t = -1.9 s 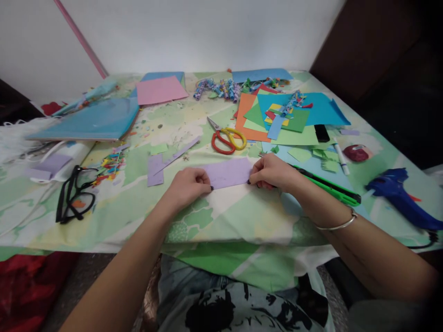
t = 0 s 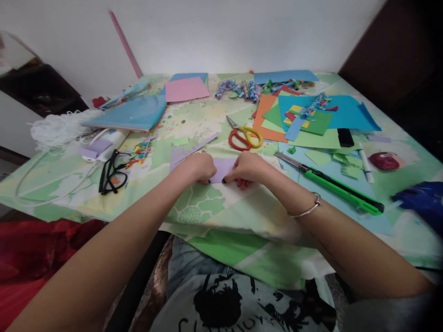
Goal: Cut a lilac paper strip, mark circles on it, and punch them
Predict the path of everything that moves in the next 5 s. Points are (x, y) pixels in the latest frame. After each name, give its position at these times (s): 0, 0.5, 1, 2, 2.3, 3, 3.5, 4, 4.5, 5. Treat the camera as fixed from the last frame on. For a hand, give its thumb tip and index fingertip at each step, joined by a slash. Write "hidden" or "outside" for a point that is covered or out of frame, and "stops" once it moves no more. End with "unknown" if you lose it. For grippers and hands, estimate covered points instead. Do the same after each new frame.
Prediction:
lilac paper sheet: (221, 170) (219, 169) (215, 168) (208, 167) (207, 167) (206, 165) (235, 171) (224, 170) (239, 166) (240, 163)
green utility knife: (331, 184) (331, 184) (331, 184) (331, 184) (331, 184) (331, 184) (331, 184) (319, 177) (319, 177) (305, 174)
right hand: (226, 182)/(236, 183) (221, 183)/(230, 184) (216, 183)/(223, 185) (204, 184)/(206, 188) (200, 184)/(201, 189) (198, 183)/(197, 189) (195, 183)/(196, 191) (325, 183)/(329, 171) (333, 184)/(325, 177) (322, 177)/(299, 166)

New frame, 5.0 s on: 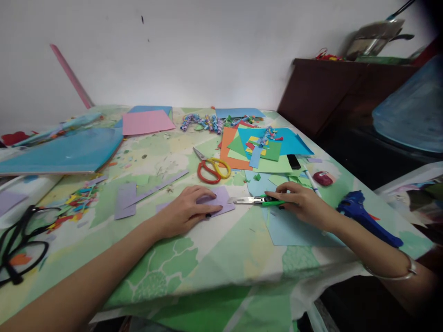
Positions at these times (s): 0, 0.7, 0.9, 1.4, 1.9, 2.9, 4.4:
lilac paper sheet: (211, 200) (210, 200) (209, 201) (210, 203) (211, 203) (209, 204) (201, 209)
green utility knife: (271, 201) (271, 205) (270, 205) (270, 206) (265, 209) (250, 214) (237, 218)
left hand: (207, 212)/(225, 209) (206, 210)/(228, 210) (206, 210)/(228, 210) (207, 211)/(228, 211) (208, 211)/(228, 210) (209, 210)/(228, 210) (179, 215)/(200, 223)
right hand: (285, 201)/(265, 193) (290, 203)/(265, 200) (288, 204)/(263, 201) (291, 208)/(264, 203) (283, 209)/(254, 204) (265, 216)/(237, 211) (252, 218)/(223, 215)

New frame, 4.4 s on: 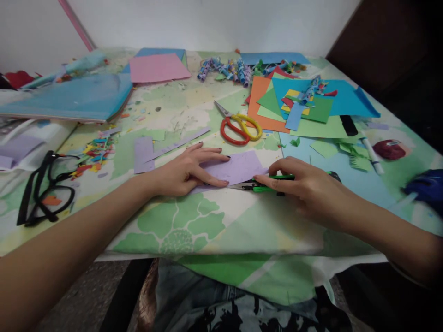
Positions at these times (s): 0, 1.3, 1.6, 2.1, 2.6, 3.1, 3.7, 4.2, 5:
lilac paper sheet: (227, 172) (218, 174) (218, 174) (217, 175) (217, 173) (214, 174) (217, 174) (215, 176) (219, 175)
green utility knife: (271, 185) (262, 188) (255, 189) (245, 193) (247, 194) (241, 195) (248, 196) (239, 199) (241, 202)
left hand: (201, 176)/(226, 187) (189, 186)/(210, 188) (189, 185)/(210, 188) (187, 184)/(210, 189) (190, 188)/(211, 190) stops
right hand: (290, 188)/(254, 181) (286, 190)/(251, 183) (279, 192)/(242, 184) (267, 196)/(230, 186) (272, 198)/(234, 188) (262, 201)/(227, 189) (272, 199)/(234, 192) (262, 205)/(224, 195) (267, 208)/(228, 197)

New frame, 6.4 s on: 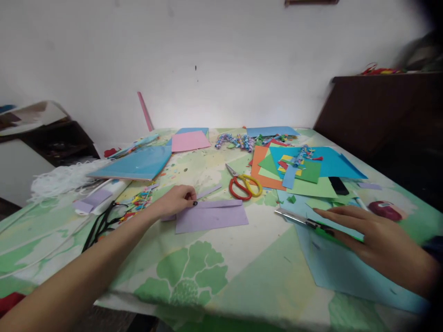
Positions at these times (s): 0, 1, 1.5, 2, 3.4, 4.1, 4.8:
lilac paper sheet: (211, 219) (211, 219) (211, 219) (211, 219) (214, 227) (257, 184) (252, 185)
green utility knife: (325, 228) hidden hidden (359, 247) stops
short lilac paper piece: (168, 218) (168, 218) (186, 193) (225, 168) (274, 167) stops
long lilac paper strip: (217, 204) (191, 201) (202, 168) (233, 166) (268, 164) stops
left hand: (194, 206)/(194, 205) (174, 193)/(178, 183) (185, 180)/(180, 178) (240, 173)/(238, 173) (220, 215)/(216, 205) (247, 188)/(242, 187) (233, 186)/(235, 180)
right hand: (330, 226)/(312, 212) (211, 195)/(200, 194) (212, 183)/(211, 183) (247, 183)/(252, 177) (280, 149)/(280, 147) (257, 184)/(256, 179) (268, 185)/(278, 150)

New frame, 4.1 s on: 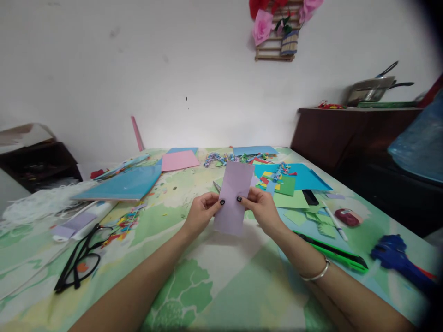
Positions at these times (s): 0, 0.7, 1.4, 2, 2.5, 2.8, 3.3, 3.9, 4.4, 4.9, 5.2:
lilac paper sheet: (233, 198) (230, 199) (228, 218) (223, 224) (229, 224) (229, 224) (229, 222) (229, 221) (226, 220) stops
left hand: (228, 203)/(225, 202) (217, 201)/(219, 196) (222, 235)/(224, 234) (215, 222)/(217, 222) (221, 229)/(219, 232) (220, 230)/(218, 231) (218, 227)/(218, 226) (217, 225)/(217, 227) (216, 219)/(218, 222) (215, 215)/(220, 217) (214, 219)/(218, 218)
right hand: (236, 199)/(237, 194) (245, 199)/(251, 169) (243, 221)/(238, 227) (239, 218)/(236, 217) (238, 220)/(236, 221) (240, 227)/(238, 225) (239, 224)/(232, 219) (237, 225)/(232, 219) (239, 217)/(232, 220) (239, 212)/(236, 216) (241, 215)/(238, 219)

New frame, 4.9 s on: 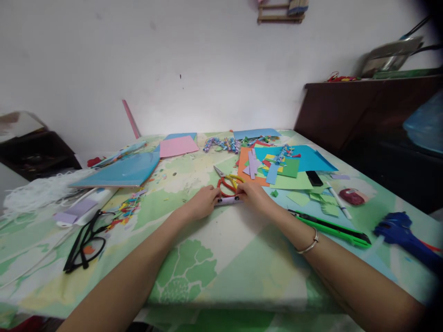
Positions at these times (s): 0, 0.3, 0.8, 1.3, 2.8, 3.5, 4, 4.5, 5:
lilac paper sheet: (227, 200) (227, 202) (228, 204) (228, 201) (222, 194) (213, 190) (209, 200) (207, 200) (203, 205)
left hand: (217, 198)/(222, 200) (215, 202)/(220, 201) (217, 206)/(220, 203) (218, 203)/(222, 200) (218, 191)/(217, 184) (213, 172)/(207, 152) (215, 169)/(213, 171) (213, 166)/(213, 173) (203, 159)/(195, 182)
right hand: (241, 195)/(238, 199) (243, 197)/(240, 201) (242, 202)/(239, 205) (242, 197)/(235, 199) (230, 197)/(227, 199) (218, 201)/(219, 198) (212, 209)/(215, 205) (209, 209)/(212, 206) (207, 212)/(211, 211)

